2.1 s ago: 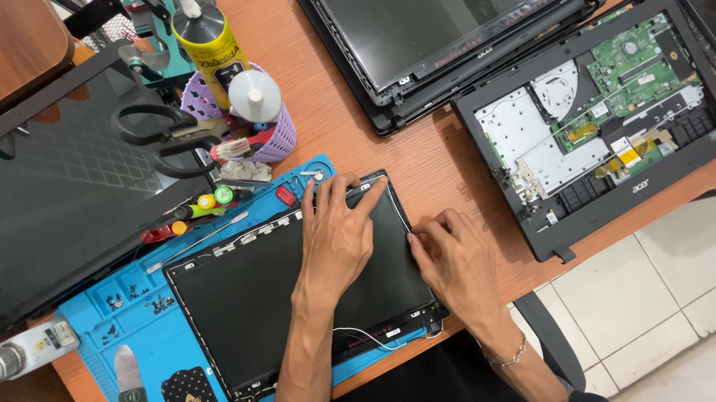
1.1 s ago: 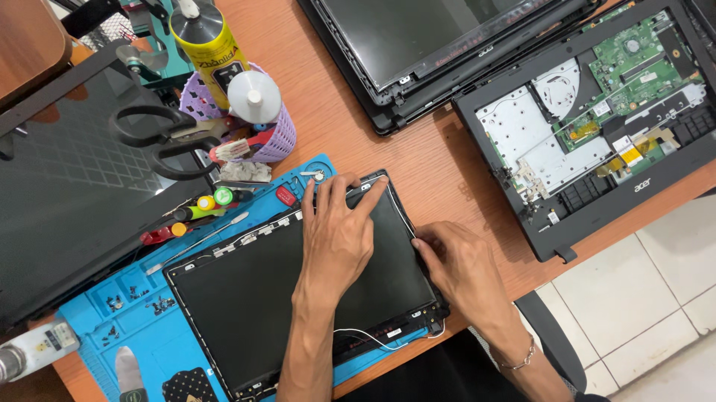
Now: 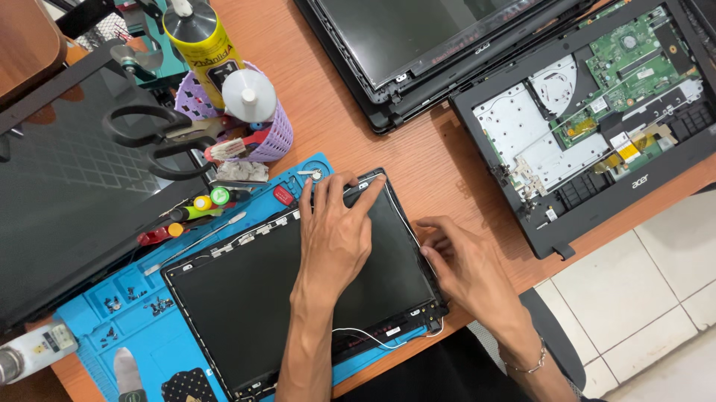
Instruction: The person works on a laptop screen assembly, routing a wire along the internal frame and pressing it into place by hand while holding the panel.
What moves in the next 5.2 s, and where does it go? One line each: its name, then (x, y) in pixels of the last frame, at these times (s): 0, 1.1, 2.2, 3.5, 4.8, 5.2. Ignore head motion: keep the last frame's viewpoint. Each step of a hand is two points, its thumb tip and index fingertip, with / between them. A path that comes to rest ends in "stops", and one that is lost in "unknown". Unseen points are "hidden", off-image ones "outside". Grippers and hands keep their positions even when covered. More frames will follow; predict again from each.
thin white antenna wire: (411, 231) (412, 232) (411, 231) (409, 230) (405, 220) (404, 219)
right hand: (420, 252)/(417, 226) (416, 246)/(430, 242) (422, 244)/(427, 242) (409, 240)/(426, 242) (405, 221)/(401, 205) (401, 225)/(397, 206)

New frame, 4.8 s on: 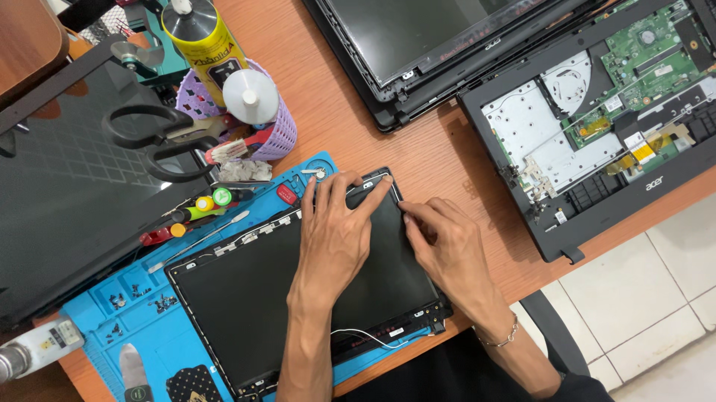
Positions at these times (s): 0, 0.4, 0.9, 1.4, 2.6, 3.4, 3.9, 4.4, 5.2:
left hand: (362, 216)/(387, 179) (361, 216)/(389, 185) (364, 219)/(388, 189) (370, 220)/(393, 190) (366, 220)/(396, 199) (368, 214)/(397, 200) (382, 224)/(397, 203) (404, 212)/(400, 205) (380, 211)/(399, 209)
right hand: (408, 221)/(404, 205) (403, 226)/(399, 206) (404, 225)/(400, 204) (418, 219)/(410, 199) (413, 244)/(409, 225) (414, 241)/(418, 227) (409, 242)/(414, 234) (412, 244)/(414, 236) (415, 240)/(409, 222)

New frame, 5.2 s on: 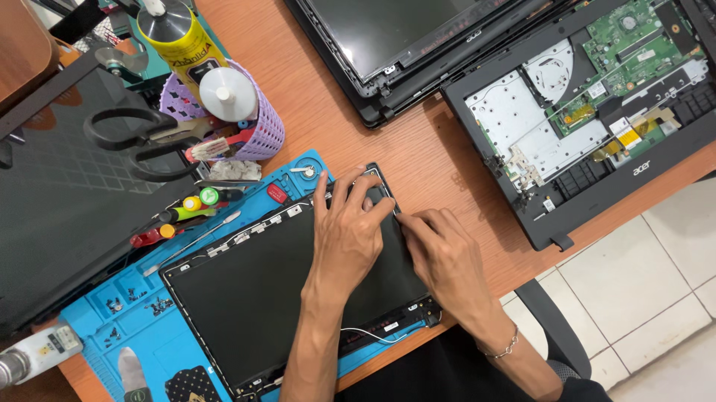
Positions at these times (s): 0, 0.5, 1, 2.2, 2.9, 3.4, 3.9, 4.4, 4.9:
thin white antenna wire: (401, 222) (404, 222) (403, 223) (411, 222) (415, 230) stops
left hand: (372, 207)/(390, 205) (371, 211)/(393, 200) (371, 214)/(393, 200) (377, 216)/(393, 202) (383, 236)/(402, 219) (380, 235)/(402, 220) (379, 227)/(393, 213) (378, 235)/(400, 218) (382, 236)/(403, 218)
right hand: (408, 235)/(401, 217) (411, 241)/(400, 214) (410, 245)/(403, 222) (423, 236)/(415, 217) (419, 241)/(416, 226) (420, 248)/(416, 229) stops

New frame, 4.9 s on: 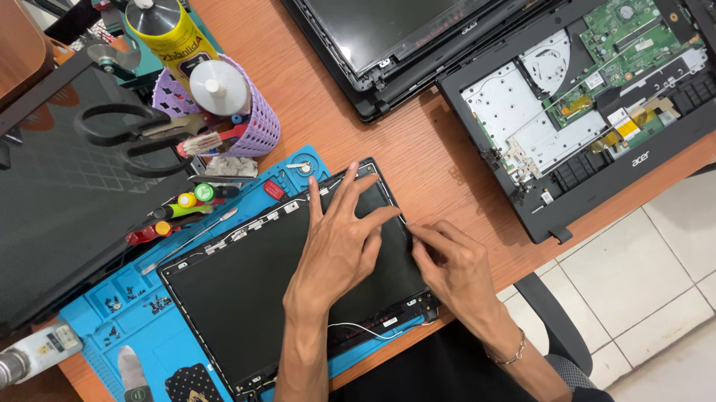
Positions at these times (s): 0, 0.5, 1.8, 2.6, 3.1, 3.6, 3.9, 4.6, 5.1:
thin white antenna wire: (405, 222) (404, 225) (407, 227) (406, 230) (407, 231) (412, 238) (416, 245) stops
left hand: (375, 231)/(396, 212) (374, 232)/(396, 215) (374, 231)/(391, 210) (371, 236)/(400, 220) (370, 233)/(398, 219) (369, 239)/(403, 227) stops
right hand: (415, 241)/(410, 224) (415, 247)/(408, 228) (416, 234)/(414, 225) (407, 242)/(411, 233) (411, 253)/(417, 241) (424, 267)/(422, 249) (427, 273)/(428, 260) (434, 270)/(434, 263) (428, 273)/(437, 265)

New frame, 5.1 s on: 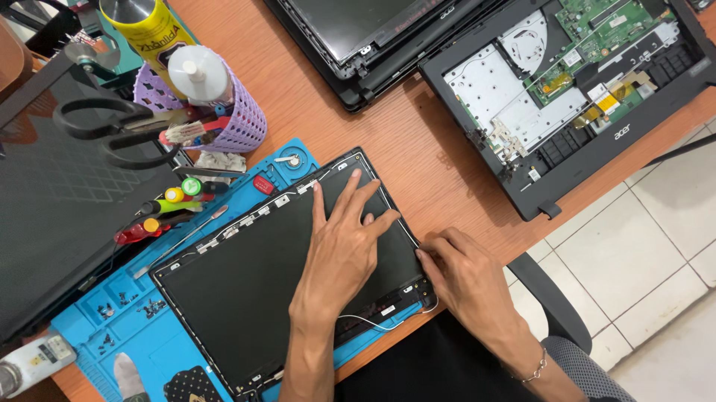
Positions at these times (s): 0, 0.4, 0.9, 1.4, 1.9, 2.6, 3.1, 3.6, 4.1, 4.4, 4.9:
left hand: (371, 221)/(394, 214) (376, 220)/(395, 213) (372, 218)/(394, 216) (368, 226)/(393, 215) (362, 225)/(388, 204) (362, 224)/(384, 200) (365, 226)/(391, 205) (367, 228)/(393, 209) (370, 231)/(397, 213) (370, 229)/(395, 211) (367, 229)/(392, 206)
right hand: (420, 257)/(428, 249) (418, 257)/(430, 250) (410, 256)/(418, 247) (407, 251)/(416, 243) (416, 240)/(425, 239) (417, 241)/(426, 239) (417, 252)/(419, 243) (416, 259)/(419, 250) (418, 261)/(424, 253) (422, 263)/(428, 256) (427, 264)/(427, 249)

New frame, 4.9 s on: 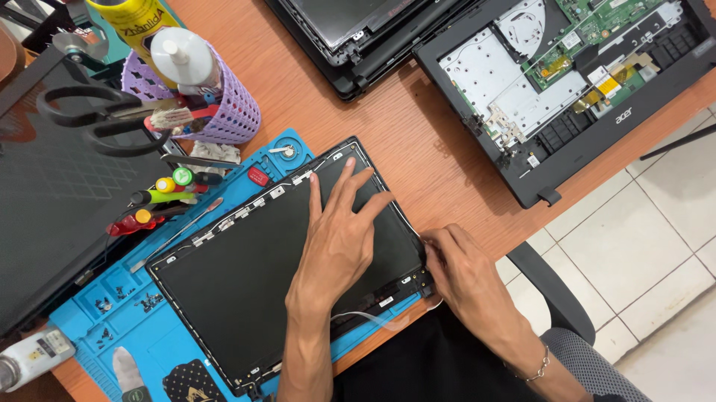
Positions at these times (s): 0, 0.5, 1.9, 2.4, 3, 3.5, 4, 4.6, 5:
thin white antenna wire: (415, 230) (419, 228) (414, 237) (410, 237) (408, 240) (414, 239) (412, 237) (431, 230) (403, 227)
left hand: (363, 219)/(388, 196) (372, 219)/(394, 201) (379, 225)/(394, 213) (382, 222)/(387, 215) (383, 234)/(395, 221) (390, 241)/(399, 221) (361, 302)/(349, 240) (361, 328)/(348, 302) (347, 309)/(335, 277)
right hand: (425, 254)/(425, 240) (426, 244)/(426, 230) (413, 238)/(417, 231) (418, 244)/(413, 233) (416, 249)/(410, 231) (423, 246)/(418, 230) (428, 251)/(424, 238) (440, 242)/(435, 226) (414, 238)/(407, 222)

